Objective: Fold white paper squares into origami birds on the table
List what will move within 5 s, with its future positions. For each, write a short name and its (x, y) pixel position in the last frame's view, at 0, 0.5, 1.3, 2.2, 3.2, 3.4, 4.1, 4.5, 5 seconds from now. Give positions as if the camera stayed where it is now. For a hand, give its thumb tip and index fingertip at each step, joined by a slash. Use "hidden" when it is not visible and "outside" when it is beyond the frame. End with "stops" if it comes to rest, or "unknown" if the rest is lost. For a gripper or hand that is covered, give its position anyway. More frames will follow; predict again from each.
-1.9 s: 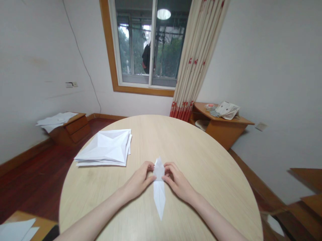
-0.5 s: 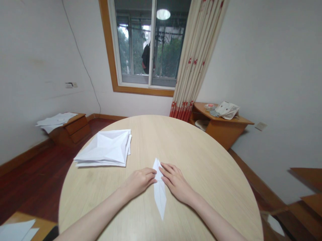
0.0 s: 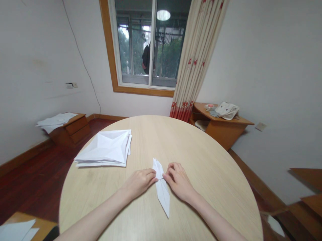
white origami bird: (160, 184) (163, 182) (162, 166) (158, 169) (160, 185) (160, 186) (158, 172) stops
left hand: (158, 179)/(157, 178) (157, 179)/(158, 177) (152, 174)/(161, 162) (150, 175)/(156, 170) (154, 179)/(158, 177) (154, 184)/(157, 179) (156, 178)/(155, 181) (154, 176)/(154, 177) (152, 177)/(156, 172)
right hand: (164, 174)/(166, 178) (165, 175)/(166, 176) (168, 172)/(166, 174) (163, 180)/(160, 178) (166, 183)/(154, 181) (165, 185)/(154, 182) (162, 179)/(158, 182) (162, 177)/(161, 180) (162, 176)/(160, 168)

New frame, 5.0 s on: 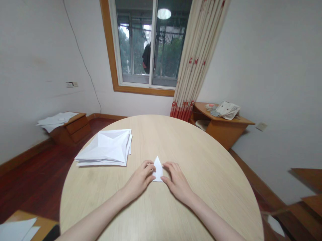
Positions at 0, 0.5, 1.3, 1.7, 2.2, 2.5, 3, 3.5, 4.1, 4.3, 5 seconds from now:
left hand: (153, 176)/(156, 171) (155, 182)/(158, 175) (156, 178)/(159, 174) (156, 177)/(160, 167) (158, 174)/(154, 162) (159, 173)/(155, 172) (161, 178)/(158, 177) (160, 176)/(160, 174) (159, 175)/(158, 173) (161, 177)/(159, 174) (157, 173)/(154, 160)
right hand: (163, 176)/(161, 167) (163, 176)/(158, 168) (163, 172)/(164, 179) (164, 172)/(164, 178) (165, 172)/(165, 176) (164, 173)/(162, 176) (164, 174)/(159, 174) (165, 174)/(161, 174) (161, 181)/(158, 178) (158, 184)/(158, 179) (161, 178)/(159, 177)

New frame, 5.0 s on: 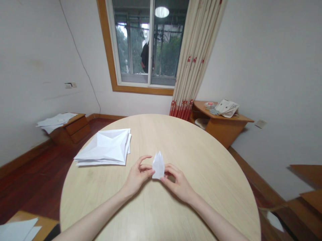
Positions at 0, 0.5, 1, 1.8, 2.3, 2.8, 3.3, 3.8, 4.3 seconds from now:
white origami bird: (158, 166) (159, 170) (159, 174) (158, 179) (159, 180) (159, 183) (158, 178) (159, 168) (160, 165)
left hand: (155, 171)/(152, 159) (156, 172)/(157, 166) (154, 171)/(155, 165) (158, 174)/(158, 172) (157, 176)/(155, 182) (154, 181)/(155, 180) (153, 170)/(152, 174) (151, 163)/(151, 172) (148, 161)/(148, 165)
right hand: (160, 176)/(158, 176) (161, 176)/(159, 173) (160, 178)/(160, 170) (162, 176)/(160, 176) (161, 177)/(163, 180) (166, 182)/(163, 180) (164, 170)/(162, 176) (169, 165)/(168, 168) (173, 160)/(172, 165)

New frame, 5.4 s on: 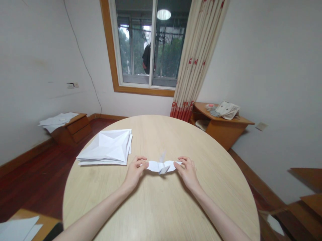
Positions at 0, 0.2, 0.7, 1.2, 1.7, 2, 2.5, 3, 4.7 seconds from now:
white origami bird: (162, 167) (161, 168) (162, 167) (164, 165) (161, 169) (161, 169) (161, 170) (161, 171) (208, 157)
left hand: (149, 163)/(148, 168) (149, 163)/(150, 168) (154, 170)/(151, 177) (151, 163)/(152, 175) (152, 171)/(157, 161) (152, 171)/(157, 166) (152, 173)/(156, 170) (156, 172)/(157, 171) (192, 153)/(195, 160)
right hand: (175, 162)/(175, 163) (176, 162)/(177, 155) (169, 169)/(170, 169) (173, 165)/(171, 166) (172, 167)/(168, 169) (171, 168)/(168, 170) (171, 168)/(168, 171) (170, 171)/(168, 173) (213, 157)/(214, 161)

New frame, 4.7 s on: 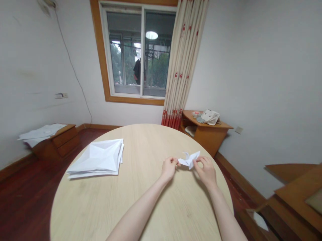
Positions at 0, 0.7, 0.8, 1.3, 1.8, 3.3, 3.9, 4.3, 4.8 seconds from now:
white origami bird: (190, 161) (199, 163) (199, 163) (198, 163) (200, 163) stops
left hand: (178, 158)/(180, 164) (191, 162)/(191, 162) unknown
right hand: (194, 160)/(196, 164) (202, 164)/(203, 166) (201, 164)/(202, 163) (200, 163)/(200, 160) (205, 160)/(201, 161) (149, 146)/(146, 143) (114, 161)/(116, 152) (114, 165)/(116, 154) (114, 166)/(110, 156)

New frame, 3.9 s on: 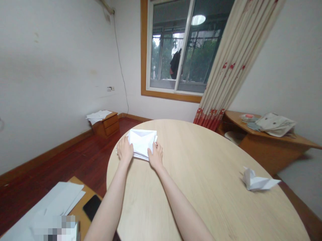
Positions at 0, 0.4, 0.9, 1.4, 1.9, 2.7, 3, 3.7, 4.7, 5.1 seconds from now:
creased white paper square: (141, 143) (140, 143) (141, 141) (141, 140) (150, 130) (178, 149) (183, 168) (183, 175) stops
left hand: (130, 144)/(129, 136) (130, 147)/(126, 139) (128, 147)/(131, 143) (131, 144)/(132, 139) (140, 133)/(140, 127) (161, 148)/(162, 142) (166, 158)/(165, 160) (169, 163)/(167, 165) (181, 183)/(182, 168) (181, 183)/(181, 168)
right hand: (149, 149)/(152, 142) (149, 152)/(151, 143) (149, 153)/(146, 144) (149, 152)/(146, 146) (159, 144)/(155, 136) (194, 157)/(191, 150) (203, 169)/(199, 167) (211, 169)/(209, 163) (187, 180)/(184, 167) (187, 180)/(185, 168)

